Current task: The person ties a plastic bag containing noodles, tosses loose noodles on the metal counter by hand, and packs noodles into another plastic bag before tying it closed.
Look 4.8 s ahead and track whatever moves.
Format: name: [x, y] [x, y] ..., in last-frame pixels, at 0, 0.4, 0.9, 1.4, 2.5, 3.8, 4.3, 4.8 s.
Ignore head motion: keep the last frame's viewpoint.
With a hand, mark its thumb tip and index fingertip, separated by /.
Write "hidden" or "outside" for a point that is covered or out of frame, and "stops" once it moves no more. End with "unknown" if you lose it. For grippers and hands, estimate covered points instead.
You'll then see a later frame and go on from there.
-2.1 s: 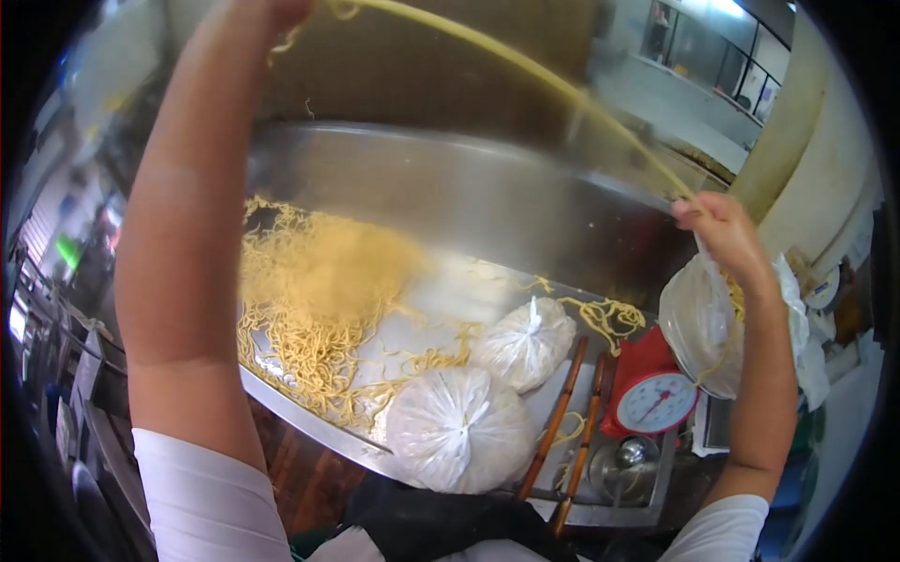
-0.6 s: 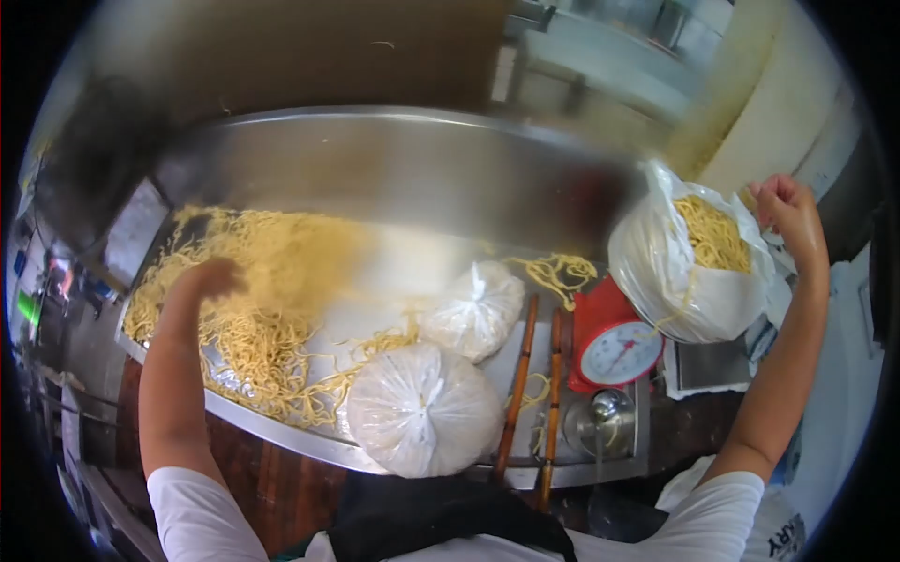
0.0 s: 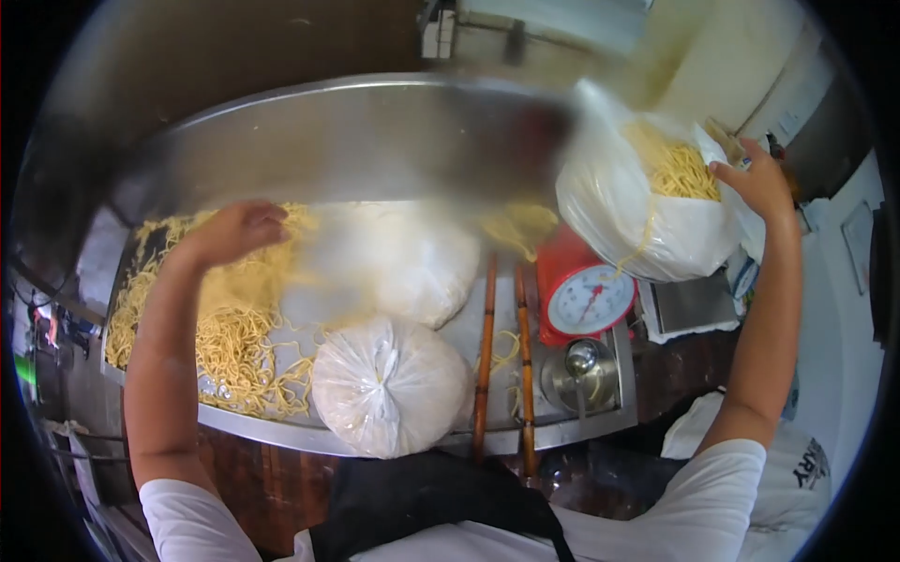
white plastic bag of noodles: [654, 194] [652, 195] [661, 177] [373, 141] [208, 373] [242, 373] stops
bunch of yellow noodle strands: hidden hidden hidden hidden hidden [171, 398] [100, 348] [62, 280]
left hand: [284, 231]/[279, 214] [573, 105]/[528, 134] [592, 20]/[605, 47] unknown
right hand: [722, 164]/[741, 137] [724, 174]/[735, 172] [790, 97]/[783, 91] unknown

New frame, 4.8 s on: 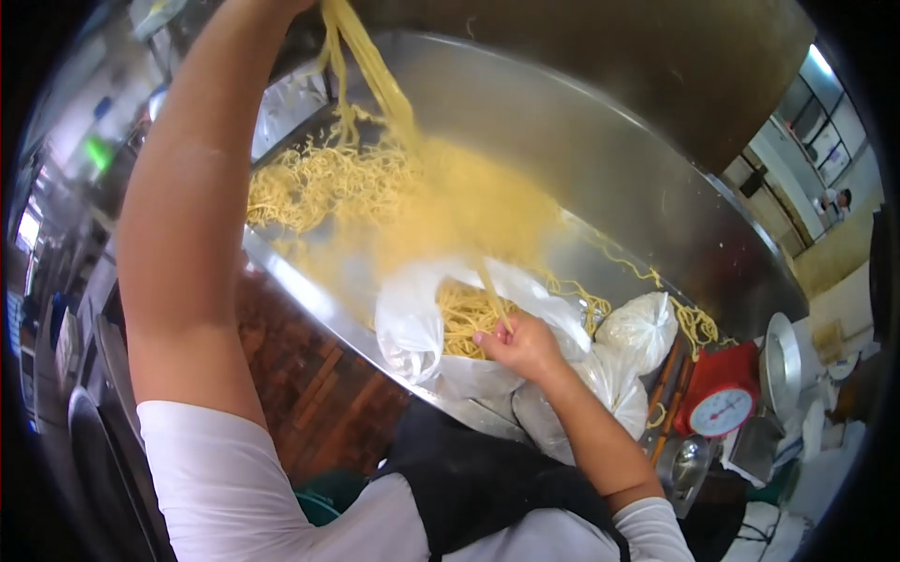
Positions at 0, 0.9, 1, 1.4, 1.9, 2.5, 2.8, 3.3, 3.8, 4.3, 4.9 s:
white plastic bag of noodles: [464, 330] [464, 330] [464, 330] [477, 329] [450, 323] [446, 323] [532, 333] [812, 341] [806, 349] [797, 352] [796, 354]
bunch of yellow noodle strands: [382, 91] [363, 102] [361, 127] hidden hidden hidden hidden hidden hidden hidden hidden
left hand: outside [375, 85]/[364, 102] [370, 133]/[360, 127] [450, 375]/[438, 348] [443, 387]/[438, 356] [366, 334]/[360, 319] [429, 320]/[466, 320] [484, 380]/[484, 369] [406, 408]/[405, 411] [411, 428]/[396, 421] [403, 438]/[394, 435]
right hand: [478, 336]/[510, 343] [518, 307]/[524, 300] [521, 306]/[526, 296] [573, 323]/[594, 296] [492, 370]/[508, 358] [505, 281]/[495, 302] [791, 265]/[721, 288] unknown

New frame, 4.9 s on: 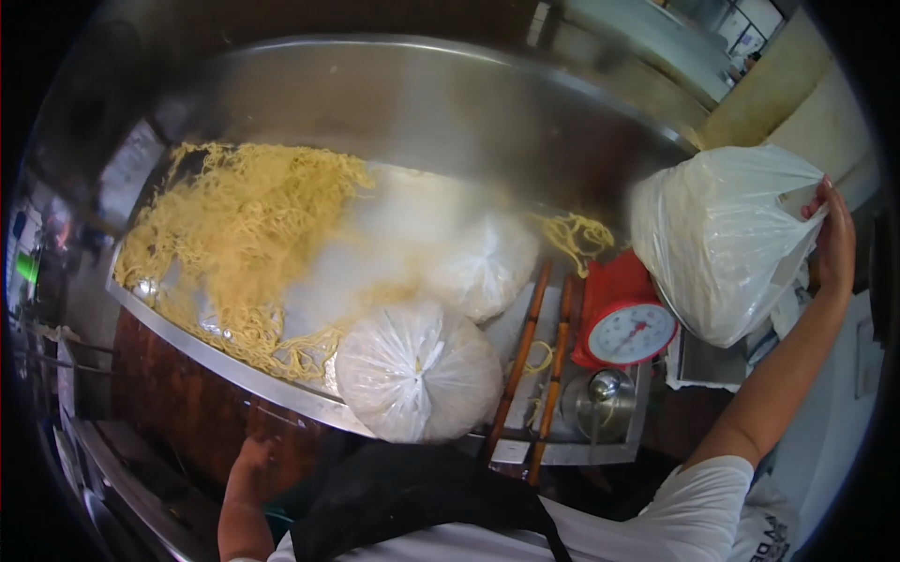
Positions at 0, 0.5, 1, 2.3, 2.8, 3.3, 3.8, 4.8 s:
white plastic bag of noodles: [720, 242] [721, 241] [736, 230] [209, 356] [224, 352] [235, 348] [245, 342] [247, 342]
left hand: [278, 438]/[276, 436] [276, 438]/[274, 438] [280, 438]/[277, 432] [198, 350]/[183, 319] [212, 350]/[205, 328] [212, 368]/[200, 357] [202, 417]/[195, 414] [240, 331]/[236, 296]

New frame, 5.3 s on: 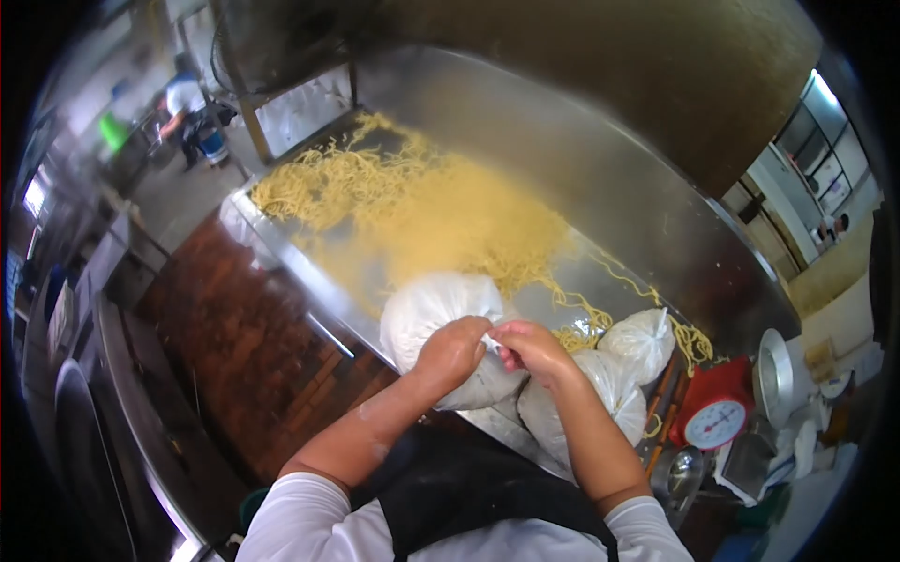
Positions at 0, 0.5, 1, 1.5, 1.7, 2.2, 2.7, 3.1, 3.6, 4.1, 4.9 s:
left hand: [479, 343]/[489, 325] [390, 352]/[397, 349] [444, 339]/[449, 329] [465, 336]/[472, 305] [460, 338]/[471, 309] [422, 330]/[426, 324] [466, 329]/[477, 315] [465, 340]/[479, 314] [442, 333]/[448, 322] [469, 331]/[475, 319] [461, 340]/[467, 330]
right hand: [496, 331]/[491, 337] [475, 297]/[494, 320] [477, 376]/[486, 370] [464, 340]/[467, 331] [476, 320]/[480, 316] [473, 338]/[491, 343] [477, 334]/[474, 323] [484, 322]/[484, 322] [469, 331]/[478, 338] [477, 339]/[477, 327] [475, 338]/[470, 336]

